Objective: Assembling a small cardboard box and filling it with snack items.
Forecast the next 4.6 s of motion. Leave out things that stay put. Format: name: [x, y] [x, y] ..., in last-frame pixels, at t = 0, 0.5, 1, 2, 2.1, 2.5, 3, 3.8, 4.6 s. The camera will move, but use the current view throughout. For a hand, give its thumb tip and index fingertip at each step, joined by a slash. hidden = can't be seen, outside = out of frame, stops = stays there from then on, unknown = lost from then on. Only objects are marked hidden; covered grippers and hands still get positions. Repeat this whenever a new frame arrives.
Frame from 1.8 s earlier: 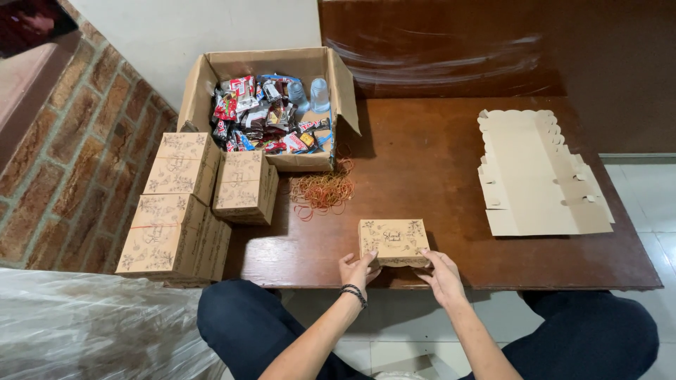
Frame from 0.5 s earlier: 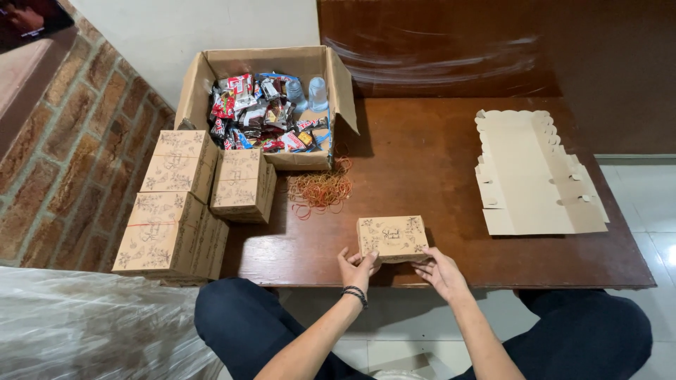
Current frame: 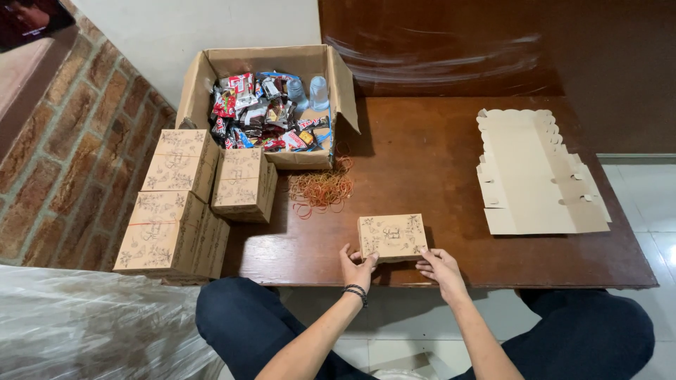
left hand: [378, 253]/[349, 244] [378, 250]/[356, 224] [384, 256]/[365, 229] [350, 230]/[337, 219] [338, 218]/[325, 218] [329, 212]/[323, 215] [327, 198]/[319, 200] [412, 227]/[413, 229] [406, 222]/[415, 222]
right hand: [421, 248]/[424, 252] [413, 248]/[430, 224] [409, 245]/[418, 222] [422, 246]/[428, 234] [421, 246]/[428, 235] [419, 246]/[427, 235] [417, 246]/[426, 235] [411, 232]/[413, 217] [420, 239]/[413, 234]

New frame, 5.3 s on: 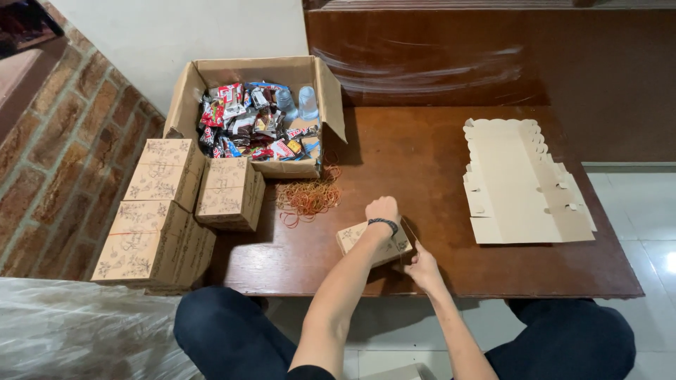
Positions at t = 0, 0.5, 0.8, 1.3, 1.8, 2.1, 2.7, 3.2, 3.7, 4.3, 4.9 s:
small floral-printed cardboard box: [380, 243] [381, 247] [378, 248] [379, 248] [381, 248] [382, 253] [382, 259] [389, 267] [390, 257] stops
thin rubber band: [408, 231] [401, 240] [393, 243] [386, 243] [385, 245] [385, 246] [384, 251] [391, 252] [389, 242] stops
left hand: [392, 214]/[392, 213] [385, 212]/[383, 214] [393, 223]/[389, 223] [393, 213]/[390, 217] [391, 213]/[388, 215] [380, 211]/[378, 210] [375, 220]/[375, 226] [373, 246]/[369, 235] [368, 242]/[363, 236] [365, 243]/[362, 238] [381, 241]/[368, 229]
right hand: [405, 269]/[417, 241] [405, 272]/[409, 258] [408, 270]/[409, 235] [403, 270]/[419, 227] [390, 258]/[405, 230] [407, 251]/[405, 239] [416, 242]/[414, 234] [409, 238]/[407, 242] [406, 239]/[398, 238] [410, 242]/[403, 242] [411, 239]/[404, 233]

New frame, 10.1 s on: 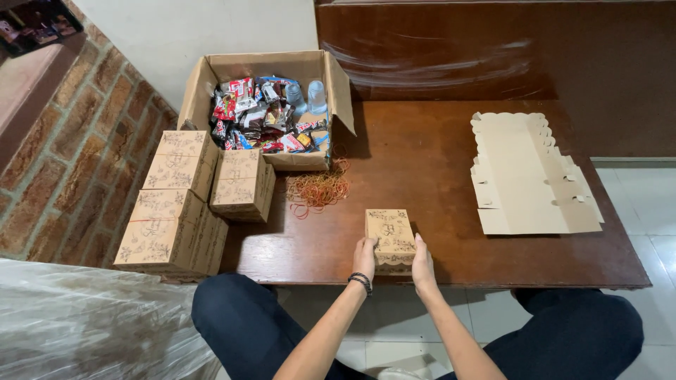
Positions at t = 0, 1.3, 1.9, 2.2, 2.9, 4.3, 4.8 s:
small floral-printed cardboard box: [391, 239] [390, 236] [367, 233] [351, 240] [267, 250] [231, 248] [231, 248]
thin rubber band: [390, 229] [390, 227] [368, 228] [350, 234] [266, 247] [231, 245] [231, 245]
left hand: [379, 235]/[371, 236] [381, 234]/[365, 231] [368, 245]/[342, 257] [346, 251]/[331, 262] [270, 266]/[257, 293] [257, 256]/[253, 288] [270, 202]/[232, 198]
right hand: [411, 233]/[407, 231] [413, 235]/[416, 230] [385, 247]/[392, 243] [400, 245]/[404, 241] [407, 248]/[404, 243] stops

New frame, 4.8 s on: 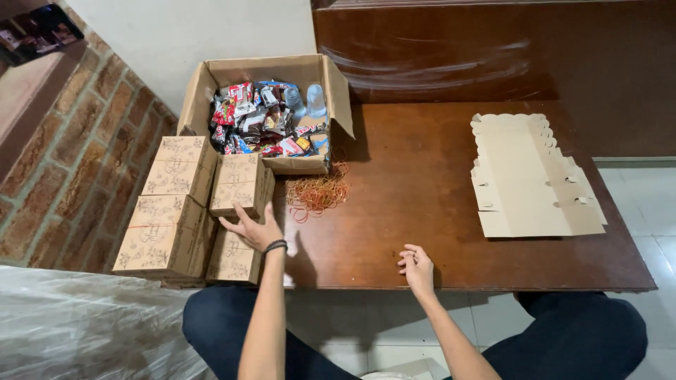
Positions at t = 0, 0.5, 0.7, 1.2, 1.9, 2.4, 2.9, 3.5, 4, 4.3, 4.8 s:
flat scalloped cardboard box blank: [529, 176] [529, 176] [529, 176] [529, 176] [525, 176] [526, 175] [530, 170] [464, 179] [402, 209] stops
left hand: [273, 205]/[235, 201] [255, 207]/[234, 199] [256, 206]/[235, 199] [355, 247]/[339, 224] [358, 255]/[347, 239] [358, 254]/[347, 240] [358, 255]/[347, 238] [358, 255]/[348, 239] [356, 256]/[342, 237] [343, 260]/[331, 234] [339, 263]/[332, 234]
right hand: [406, 254]/[404, 247] [406, 254]/[404, 247] [407, 255]/[404, 247] [415, 242]/[414, 235] [480, 232]/[497, 230] [515, 227]/[521, 229] [544, 198]/[537, 208] [445, 214]/[446, 221] [366, 246]/[370, 251] [351, 254]/[355, 254] [410, 259]/[421, 241]

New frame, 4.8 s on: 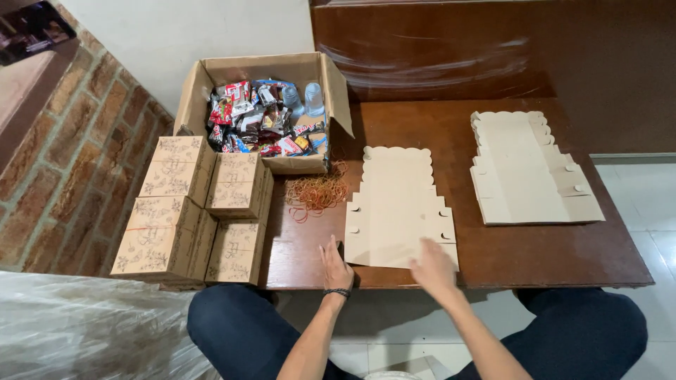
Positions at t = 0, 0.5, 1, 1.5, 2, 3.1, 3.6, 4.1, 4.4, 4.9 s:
left hand: [339, 265]/[331, 236] [361, 261]/[339, 237] [360, 259]/[355, 252] [371, 263]/[363, 246] [369, 263]/[365, 244] [363, 235]/[367, 233] [364, 236]/[367, 235] [369, 240]/[369, 238] [368, 241]/[369, 240] [368, 245]/[368, 246]
right hand: [411, 260]/[422, 241] [438, 261]/[460, 253] [431, 256]/[433, 252] [422, 260]/[426, 251] [422, 263]/[422, 249] [422, 240]/[419, 240] [421, 238]/[421, 238] [421, 239]/[422, 239] [419, 241]/[420, 241] [417, 247]/[420, 246]

